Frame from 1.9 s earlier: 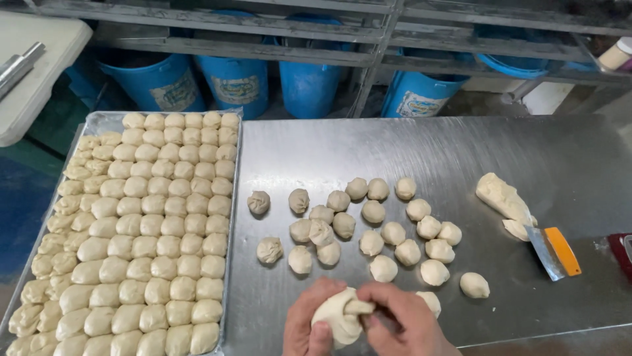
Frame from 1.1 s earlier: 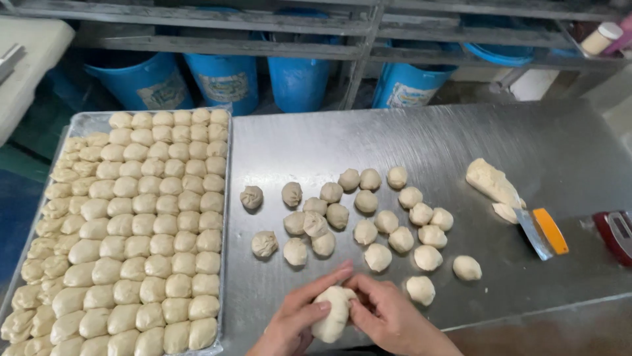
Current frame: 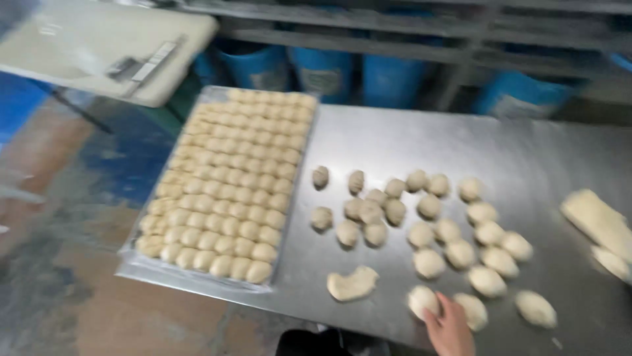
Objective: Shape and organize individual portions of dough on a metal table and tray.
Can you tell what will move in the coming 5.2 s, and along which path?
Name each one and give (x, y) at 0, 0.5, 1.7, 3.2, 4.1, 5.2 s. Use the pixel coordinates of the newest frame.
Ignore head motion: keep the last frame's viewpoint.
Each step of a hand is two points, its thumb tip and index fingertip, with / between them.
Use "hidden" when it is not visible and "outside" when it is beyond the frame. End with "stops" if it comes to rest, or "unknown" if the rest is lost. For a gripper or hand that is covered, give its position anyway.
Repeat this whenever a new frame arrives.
oblong rough dough piece: hidden hidden (170, 228) (352, 142) stops
rough dough piece: hidden hidden (332, 159) (387, 147) stops
small rough dough piece: hidden hidden hidden (155, 236) (274, 146) (366, 157)
right hand: (425, 312)/(440, 296) (352, 269)/(357, 253) (288, 125)/(282, 128) (153, 233)/(154, 228) (348, 80)/(355, 80) (190, 232)/(195, 219)

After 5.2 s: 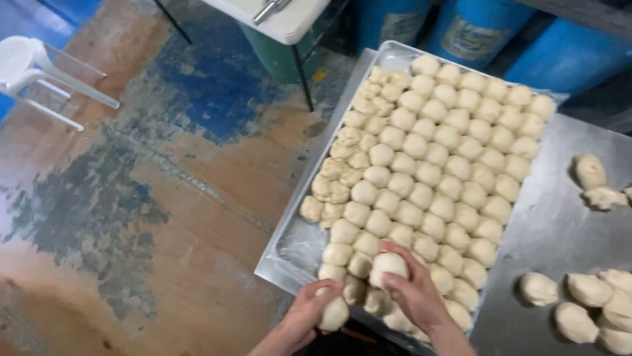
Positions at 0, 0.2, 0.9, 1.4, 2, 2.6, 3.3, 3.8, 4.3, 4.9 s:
smooth dough ball: (333, 311) (262, 284) (297, 250) (294, 252) stops
smooth dough ball: (388, 269) (317, 257) (316, 263) stops
rough dough piece: hidden hidden hidden hidden hidden (362, 244) (575, 209) stops
rough dough piece: hidden hidden hidden hidden hidden (598, 305) outside stops
rough dough piece: hidden hidden hidden hidden hidden hidden hidden (323, 195) (342, 213) (537, 241)
rough dough piece: hidden hidden hidden hidden hidden hidden hidden hidden (549, 317) (584, 222)
left hand: (341, 286)/(346, 289) (251, 289)/(263, 268) (289, 263)/(286, 238) (294, 260)/(296, 248) (301, 217)/(309, 203) (397, 232)/(395, 239) (363, 193)/(367, 179) (311, 196)/(316, 182) (374, 201)/(376, 202) (549, 304)/(572, 288)
right hand: (388, 271)/(387, 248) (303, 270)/(304, 245) (301, 278)/(298, 253) (307, 276)/(305, 253) (323, 215)/(326, 205) (601, 317)/(631, 279) (487, 217)/(490, 205) (341, 199)/(343, 191) (621, 295)/(579, 283) (630, 312)/outside

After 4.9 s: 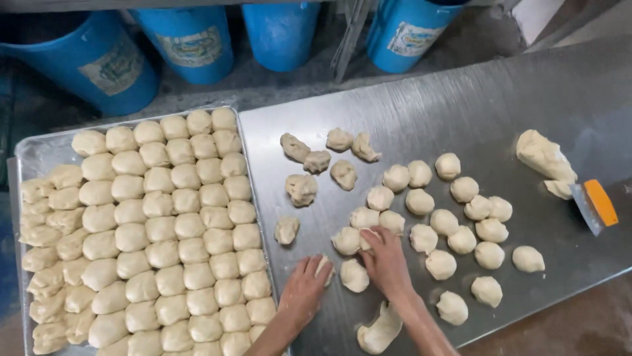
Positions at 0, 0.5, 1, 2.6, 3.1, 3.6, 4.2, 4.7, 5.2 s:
smooth dough ball: (324, 269) outside outside hidden outside stops
smooth dough ball: (369, 240) outside outside hidden outside stops
smooth dough ball: hidden hidden hidden hidden hidden (310, 316) outside outside outside
left hand: (323, 286)/(328, 261) outside outside (273, 252)/(270, 240) unknown
right hand: (360, 256)/(364, 232) (293, 320)/(278, 331) outside (320, 295)/(324, 277) unknown

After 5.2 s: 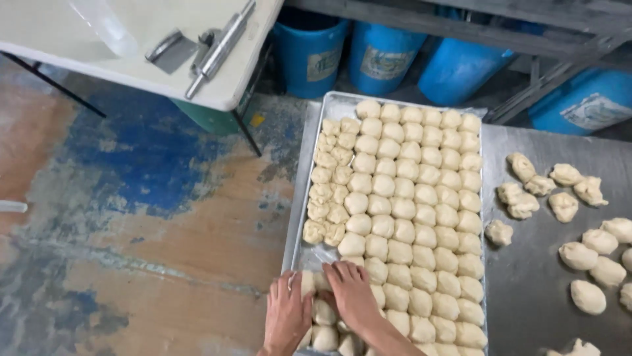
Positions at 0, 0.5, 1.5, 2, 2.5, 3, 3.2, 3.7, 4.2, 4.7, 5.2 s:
rough dough piece: (314, 231) (317, 227) (549, 299) hidden hidden hidden hidden hidden hidden hidden hidden
rough dough piece: (335, 234) (335, 233) (544, 238) stops
rough dough piece: hidden hidden hidden (333, 213) (306, 228) (448, 305) (458, 303) (483, 298) (512, 292) stops
rough dough piece: hidden hidden hidden (351, 215) (339, 224) (595, 290) (547, 271) stops
smooth dough ball: hidden hidden hidden hidden hidden hidden (601, 258) (558, 243) (330, 234) (304, 245) (311, 249)
smooth dough ball: hidden hidden hidden hidden hidden outside (609, 297) (517, 285) (415, 272) (325, 254) (327, 249)
left hand: (310, 293)/(300, 266) (318, 247)/(322, 226) (569, 319)/(551, 292) (350, 244)/(345, 228) (300, 235)/(297, 221) (472, 309)/(459, 304) (574, 294)/(569, 278) (587, 259)/(576, 249) (347, 227)/(339, 227) (311, 257)/(315, 238) (311, 262)/(306, 234)
right hand: (327, 290)/(324, 263) (346, 250)/(338, 226) (588, 264)/(607, 254) (432, 245)/(428, 229) (349, 231)/(351, 221) (615, 293)/(619, 281) (610, 291)/(625, 285) (576, 324)/(559, 306) (419, 280)/(415, 260) (327, 260)/(323, 250) (326, 257)/(326, 241)

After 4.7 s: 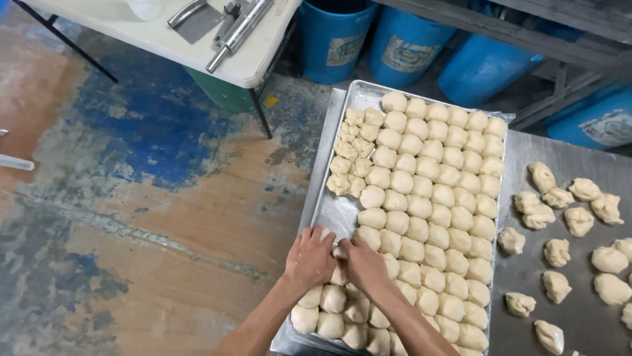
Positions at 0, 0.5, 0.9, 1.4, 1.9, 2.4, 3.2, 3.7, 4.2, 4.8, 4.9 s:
rough dough piece: hidden (338, 182) (338, 182) (339, 187) (396, 273) hidden hidden hidden hidden hidden hidden
rough dough piece: hidden (356, 186) (356, 186) (355, 186) (605, 335) hidden hidden hidden hidden hidden hidden
smooth dough ball: hidden hidden hidden hidden hidden (623, 264) (399, 250) (324, 230) hidden hidden hidden
smooth dough ball: hidden hidden hidden hidden outside outside (480, 284) (350, 225) hidden hidden hidden
rough dough piece: hidden hidden hidden hidden hidden hidden (339, 173) (339, 173) (339, 173) (335, 184) (311, 211)
rough dough piece: hidden hidden hidden hidden hidden hidden (360, 176) (360, 176) (360, 176) (362, 180) (396, 216)
left hand: (328, 253)/(333, 235) (329, 258)/(326, 230) (334, 217)/(334, 198) (335, 194)/(333, 186) (434, 285)/(424, 287) (617, 278)/(609, 261) (409, 240)/(404, 241) (333, 238)/(333, 222) (336, 222)/(337, 207) (331, 191)/(327, 180) (311, 207)/(314, 200)
right hand: (343, 257)/(340, 247) (343, 255)/(344, 238) (358, 203)/(358, 188) (359, 193)/(360, 183) (598, 325)/(595, 305) (630, 299)/outside (496, 280)/(483, 272) (345, 231)/(350, 215) (348, 241)/(349, 229) (369, 191)/(377, 184) (408, 217)/(403, 206)

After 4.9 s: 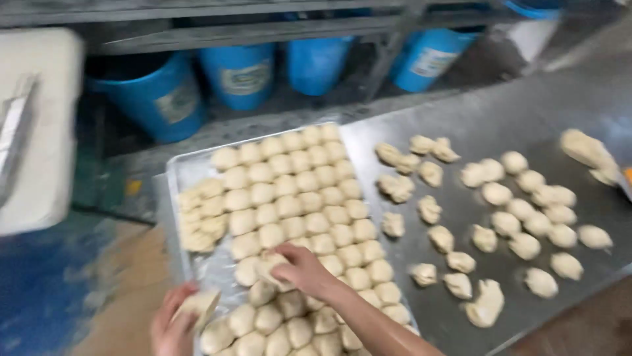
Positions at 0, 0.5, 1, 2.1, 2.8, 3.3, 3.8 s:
rough dough piece: (197, 309) (404, 274) hidden hidden hidden hidden hidden
rough dough piece: (275, 268) (424, 226) hidden hidden hidden hidden hidden
rough dough piece: hidden hidden (207, 239) (333, 304) hidden hidden hidden
rough dough piece: hidden hidden (223, 224) (447, 262) hidden hidden hidden
rough dough piece: hidden hidden hidden (197, 221) (197, 221) (214, 261) (368, 284)
rough dough piece: hidden hidden hidden (218, 208) (218, 208) (248, 236) (491, 245)
left hand: (192, 306)/(194, 296) (391, 267)/(389, 257) (286, 285)/(282, 276) (332, 307)/(339, 294) (214, 233)/(199, 219) (210, 269)/(213, 261) (385, 278)/(379, 283)
right hand: (279, 270)/(273, 256) (431, 246)/(423, 233) (407, 213)/(407, 197) (452, 244)/(440, 241) (264, 222)/(258, 203) (254, 242)/(256, 229) (479, 243)/(475, 230)

